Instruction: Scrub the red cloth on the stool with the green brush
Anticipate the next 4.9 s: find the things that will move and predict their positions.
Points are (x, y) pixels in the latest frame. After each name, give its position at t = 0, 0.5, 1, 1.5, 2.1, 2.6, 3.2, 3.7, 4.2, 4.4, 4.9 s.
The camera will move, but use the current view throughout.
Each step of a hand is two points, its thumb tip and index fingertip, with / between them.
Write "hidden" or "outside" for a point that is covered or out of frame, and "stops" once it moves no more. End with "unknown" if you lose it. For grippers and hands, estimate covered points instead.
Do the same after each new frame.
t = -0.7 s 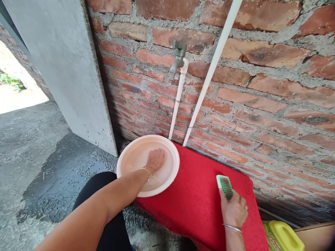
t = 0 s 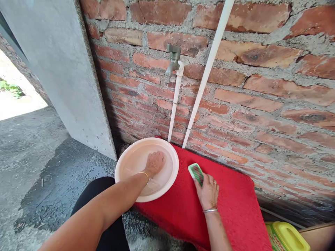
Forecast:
green scrub brush: (197, 175) (202, 179) (225, 180) (219, 189) (235, 196) (194, 197) (250, 207) (202, 200) (233, 203) (206, 199) (198, 199)
right hand: (197, 178)/(202, 175) (202, 181)/(208, 179) (223, 180)/(231, 181) (218, 190)/(225, 190) (233, 196)/(241, 197) (195, 201)/(200, 194) (248, 205)/(256, 208) (202, 205)/(207, 196) (230, 206)/(237, 202) (206, 204)/(211, 197) (197, 205)/(203, 197)

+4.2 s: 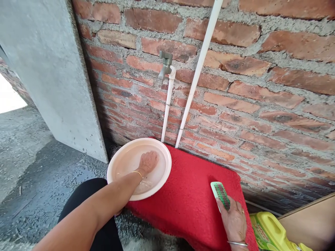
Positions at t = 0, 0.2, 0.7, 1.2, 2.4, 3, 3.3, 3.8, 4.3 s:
green scrub brush: (221, 197) (197, 195) (190, 195) (189, 195) (186, 198) (186, 199) (185, 198) (184, 198) (193, 195)
right hand: (218, 199)/(225, 196) (197, 199)/(202, 193) (189, 200)/(194, 193) (188, 202)/(194, 193) (185, 202)/(189, 194) (187, 202)/(189, 195) (182, 205)/(188, 193) (183, 203)/(188, 194) (191, 202)/(197, 193)

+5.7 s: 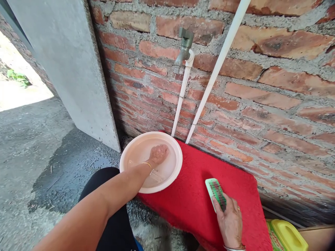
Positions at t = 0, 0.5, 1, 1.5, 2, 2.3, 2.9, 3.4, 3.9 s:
green scrub brush: (216, 195) (203, 192) (232, 200) (217, 201) (248, 212) (250, 213) (257, 215) (263, 218) (269, 224)
right hand: (212, 200)/(219, 193) (202, 196)/(208, 189) (230, 203)/(235, 200) (215, 206)/(222, 199) (246, 213)/(253, 213) (248, 213)/(256, 215) (254, 215)/(265, 218) (259, 217)/(267, 221) (265, 222)/(272, 229)

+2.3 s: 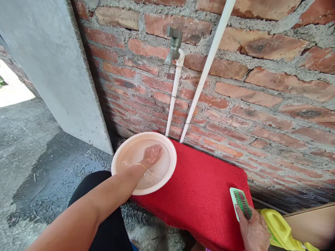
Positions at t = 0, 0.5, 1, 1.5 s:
green scrub brush: (241, 205) (248, 207) (252, 209) (258, 214)
right hand: (239, 206)/(246, 206) (245, 207)/(254, 209) (249, 208)/(256, 211) (255, 213)/(261, 218)

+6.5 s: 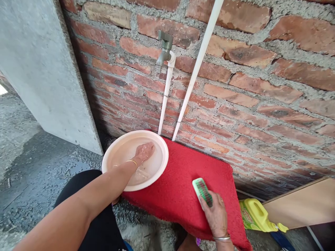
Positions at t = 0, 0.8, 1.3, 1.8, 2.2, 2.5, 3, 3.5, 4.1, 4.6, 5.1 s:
green scrub brush: (203, 193) (187, 178) (221, 187) (165, 188) (213, 182) (219, 187) (168, 189) (212, 180) (204, 180) (198, 178) (194, 177)
right hand: (201, 198)/(205, 192) (187, 182)/(191, 178) (219, 188)/(226, 188) (167, 192)/(169, 183) (211, 182)/(218, 182) (216, 186)/(223, 187) (172, 196)/(168, 188) (208, 182)/(214, 177) (201, 184)/(204, 175) (197, 184)/(198, 174) (195, 185)/(195, 175)

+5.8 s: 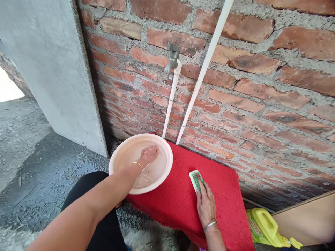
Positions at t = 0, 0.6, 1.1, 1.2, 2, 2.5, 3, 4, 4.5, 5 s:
green scrub brush: (197, 182) (193, 181) (192, 183) (192, 182) (192, 182) (192, 182) (192, 182) (193, 182) (194, 188) (182, 188)
right hand: (198, 191)/(198, 181) (195, 190)/(194, 180) (194, 192)/(193, 182) (194, 191)/(193, 182) (194, 191)/(193, 181) (194, 191)/(193, 181) (193, 190)/(192, 181) (193, 191)/(193, 182) (195, 195)/(194, 186) (182, 193)/(184, 185)

